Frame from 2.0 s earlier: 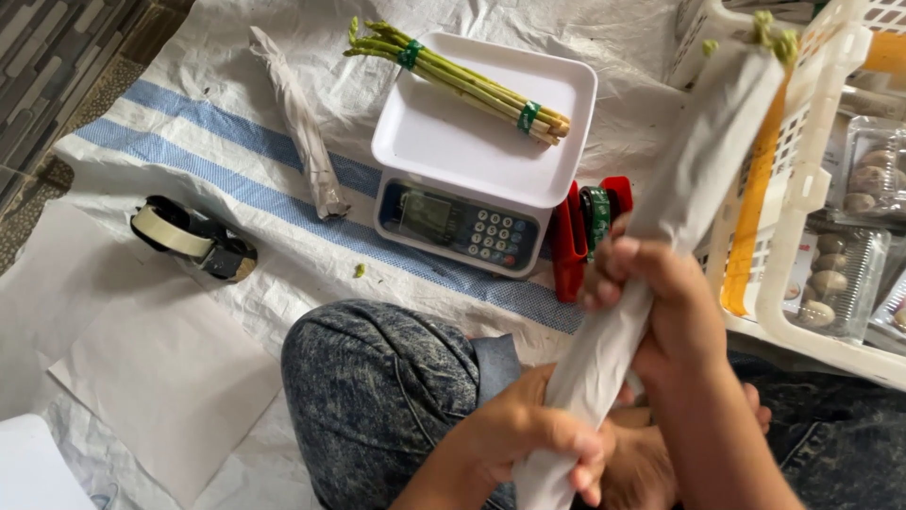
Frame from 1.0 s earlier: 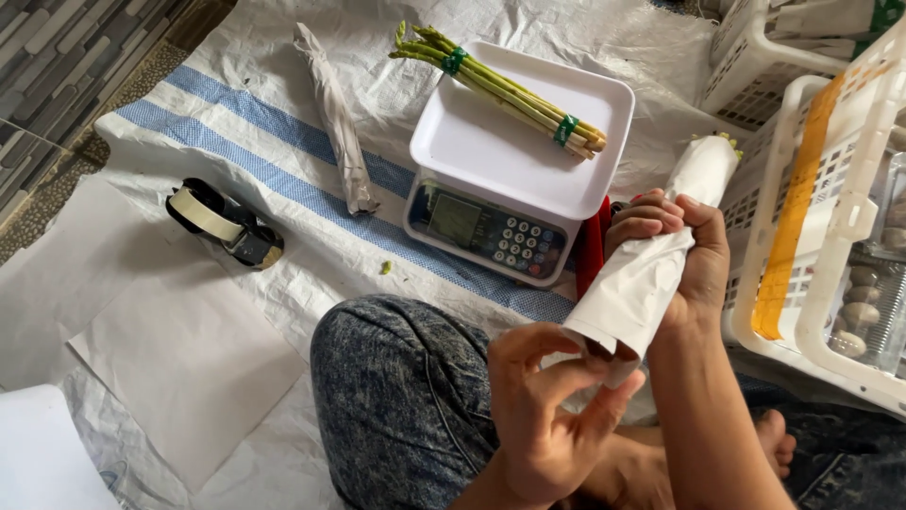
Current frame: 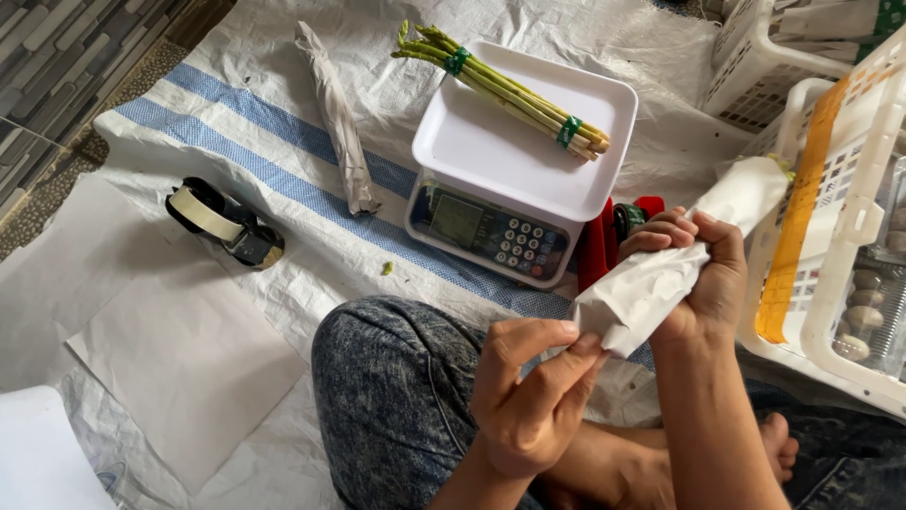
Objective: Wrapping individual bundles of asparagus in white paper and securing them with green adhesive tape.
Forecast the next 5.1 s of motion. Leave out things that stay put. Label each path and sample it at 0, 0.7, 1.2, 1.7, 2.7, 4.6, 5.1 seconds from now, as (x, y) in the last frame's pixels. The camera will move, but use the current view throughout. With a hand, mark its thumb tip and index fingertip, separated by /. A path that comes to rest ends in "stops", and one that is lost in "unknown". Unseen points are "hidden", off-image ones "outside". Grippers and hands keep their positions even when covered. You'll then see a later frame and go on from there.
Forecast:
paper-wrapped asparagus bundle: (682, 255) (696, 254) (670, 244) (674, 248) (637, 224) hidden hidden
left hand: (608, 351)/(598, 342) (586, 344)/(578, 334) (567, 354)/(550, 315) (578, 347)/(564, 310) (529, 324)/(512, 309) (301, 378)/(289, 363) (247, 375)/(249, 374)
right hand: (701, 223)/(697, 220) (705, 228)/(702, 218) (671, 224)/(673, 220) (678, 223)/(681, 222) (640, 207)/(641, 197) unknown

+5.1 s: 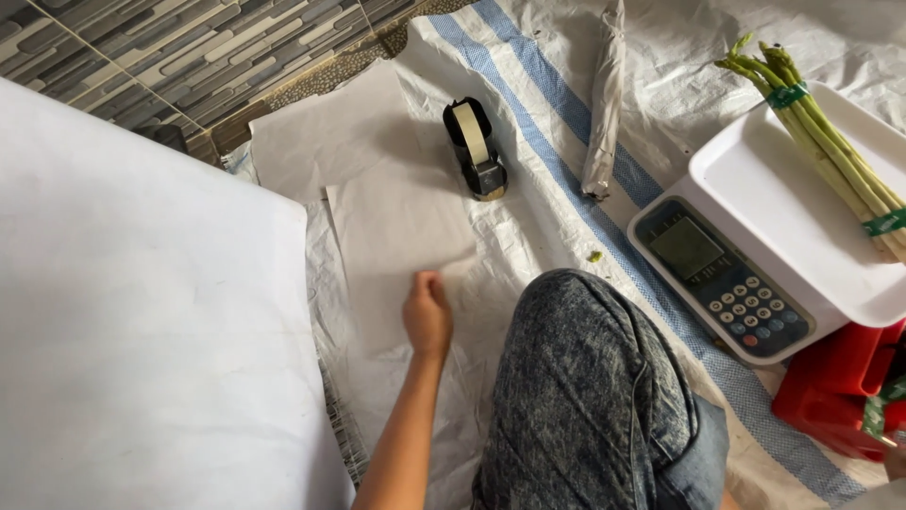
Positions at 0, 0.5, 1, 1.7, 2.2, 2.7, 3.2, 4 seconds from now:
paper-wrapped asparagus bundle: hidden outside (782, 396) (688, 414) (688, 423) (634, 422) (602, 420) (570, 401)
white wrapping paper sheet: (401, 255) (540, 360) (574, 379) (584, 381) (574, 378) (601, 384) (605, 389) (609, 379)
left hand: (438, 282)/(438, 282) (641, 367)/(625, 318) (465, 289)/(436, 274) (500, 303)/(484, 281) (517, 288)/(520, 299) (527, 296)/(528, 255) (496, 328)/(486, 338) (498, 334)/(504, 334)

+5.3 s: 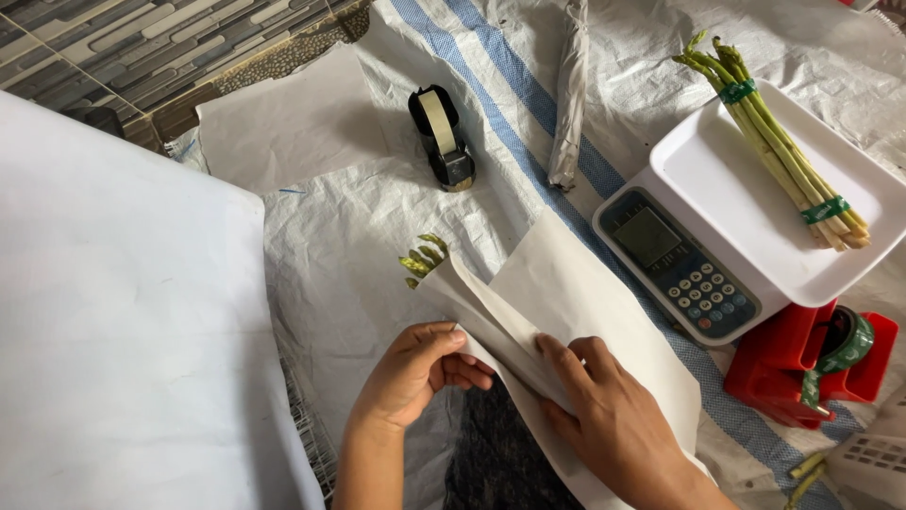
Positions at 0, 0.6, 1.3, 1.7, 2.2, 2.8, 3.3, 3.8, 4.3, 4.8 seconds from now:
paper-wrapped asparagus bundle: (531, 361) (589, 410) (571, 416) (554, 404) (544, 386) (541, 390) (543, 391) (545, 387) (556, 386) (559, 382)
white wrapping paper sheet: (573, 347) (581, 353) (565, 338) (545, 322) (542, 329) (542, 322) (559, 321) (567, 324) (576, 324) (574, 317)
left hand: (457, 338)/(468, 355) (441, 334)/(455, 343) (461, 340)/(450, 363) (428, 295)/(418, 332) (437, 313)/(417, 348) (490, 378)/(464, 412) (500, 364)/(516, 380) (504, 348)/(521, 377) (540, 385)/(555, 370) (546, 370)/(555, 372)
right hand: (548, 408)/(542, 340) (630, 480)/(620, 407) (603, 483)/(601, 417) (588, 477)/(583, 402) (570, 460)/(560, 386) (569, 463)/(555, 392) (571, 461)/(550, 393) (565, 453)/(573, 416) (583, 445)/(589, 443) (581, 446)/(572, 394)

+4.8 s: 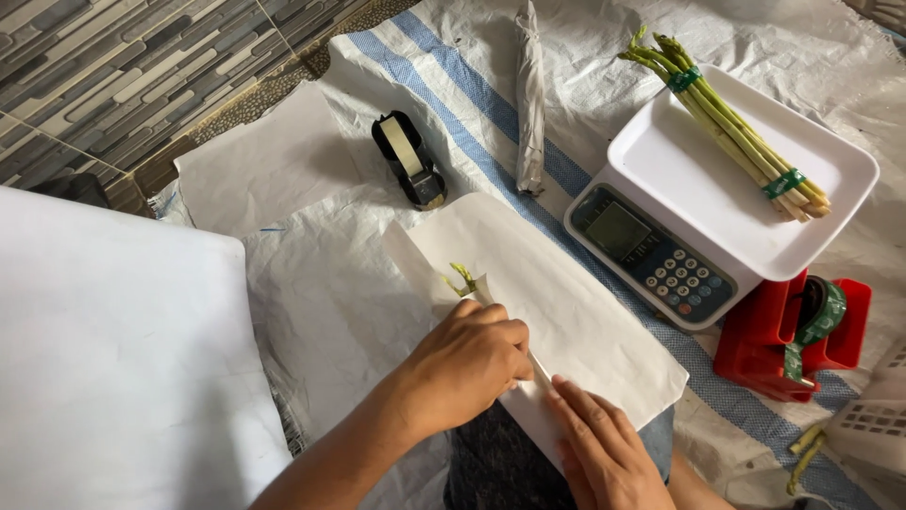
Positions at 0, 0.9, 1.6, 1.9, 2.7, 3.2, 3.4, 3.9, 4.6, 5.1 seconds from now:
paper-wrapped asparagus bundle: (531, 390) (539, 394) (558, 380) (560, 375) (567, 385) (585, 417) (582, 416) (573, 427) (585, 432) (587, 433)
white wrapping paper sheet: (538, 323) (529, 316) (532, 306) (531, 306) (503, 320) (510, 345) (515, 344) (501, 344) (519, 353) (519, 355)
left hand: (515, 380)/(524, 381) (518, 369)/(522, 374) (533, 361)/(540, 343) (542, 349)/(546, 339) (521, 360)/(541, 339) (519, 392)/(541, 370) (524, 396)/(545, 374) (542, 406)/(548, 391) (531, 406)/(554, 384) (544, 408)/(560, 391)
right hand: (561, 451)/(546, 400) (553, 452)/(548, 379) (560, 403)/(562, 359) (550, 417)/(564, 347) (569, 408)/(568, 354) (627, 363)/(634, 368) (590, 311)/(579, 311) (455, 253)/(458, 251) (619, 374)/(630, 381) (550, 343)/(565, 345)

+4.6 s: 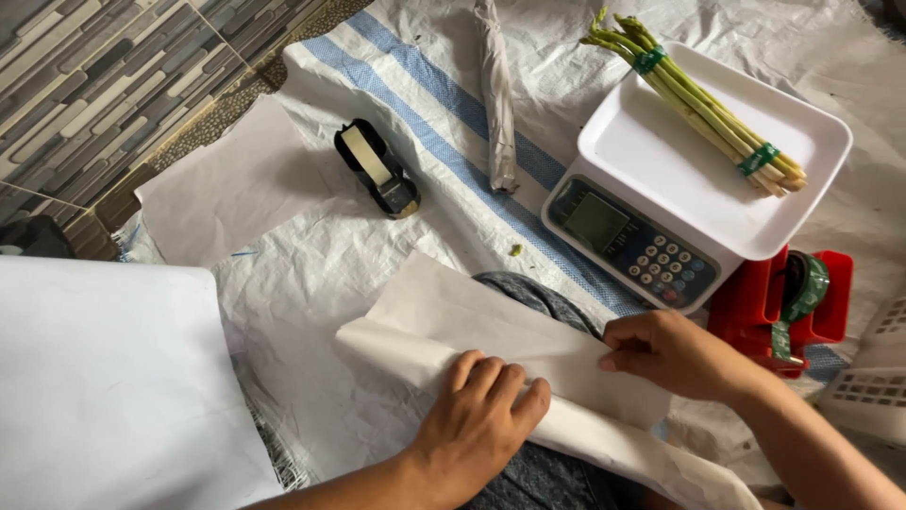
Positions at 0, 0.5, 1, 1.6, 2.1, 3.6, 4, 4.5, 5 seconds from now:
paper-wrapped asparagus bundle: (573, 429) (576, 430) (571, 423) (560, 377) (564, 356) (823, 390) (747, 434) (739, 394) (832, 361)
white wrapping paper sheet: (503, 354) (501, 357) (498, 355) (494, 347) (493, 336) (904, 339) (772, 409) (765, 369) (889, 306)
left hand: (518, 408)/(539, 384) (531, 409)/(545, 390) (530, 406)/(547, 382) (520, 384)/(523, 355) (532, 351)/(521, 329) (702, 497)/(730, 495) outside (670, 492)/(700, 486) (740, 447)/(765, 475)
right hand: (605, 364)/(616, 370) (532, 341)/(547, 342) (540, 339)/(549, 336) (555, 428)/(555, 349) (599, 400)/(588, 340) (837, 415)/(772, 358) (839, 329)/(802, 312) outside (796, 402)/(746, 369)

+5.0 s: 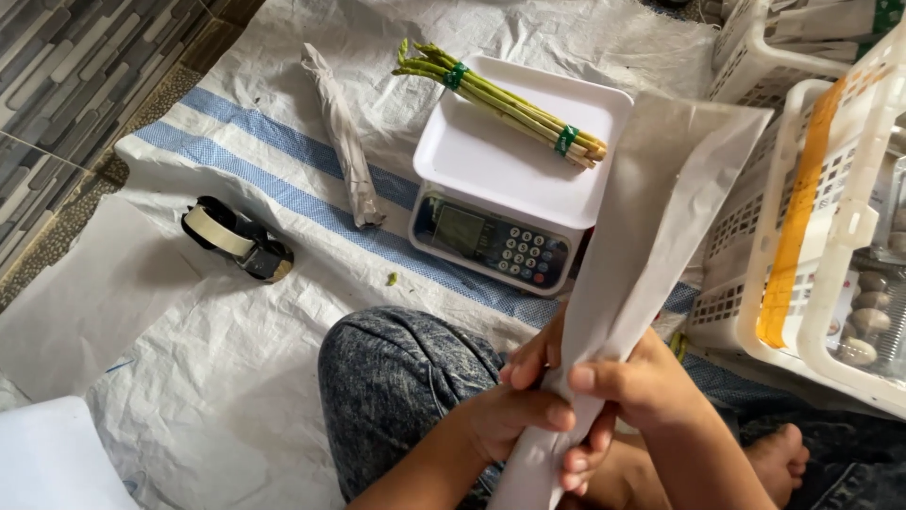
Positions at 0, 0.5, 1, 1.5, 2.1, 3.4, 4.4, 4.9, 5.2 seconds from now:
paper-wrapped asparagus bundle: (609, 326) (689, 217) (649, 279) (594, 316) (592, 334) (576, 362) (570, 359) (591, 370) (591, 365)
white wrapping paper sheet: (633, 269) (726, 176) (661, 229) (579, 263) (578, 305) (564, 339) (561, 338) (577, 346) (578, 342)
left hand: (569, 421)/(595, 439) (580, 405)/(558, 364) (639, 464)/(599, 418) (640, 337)/(596, 278) (566, 234)/(571, 213) (486, 254)/(539, 246) (549, 276)/(560, 246) (579, 294)/(590, 262) (569, 286)/(580, 255)
right hand: (575, 375)/(546, 354) (618, 282)/(616, 250) (594, 379)/(590, 355) (577, 406)/(569, 357) (626, 463)/(608, 434) (610, 445)/(593, 401) (571, 433)/(566, 398) (588, 342)/(555, 352) (573, 343)/(558, 353)

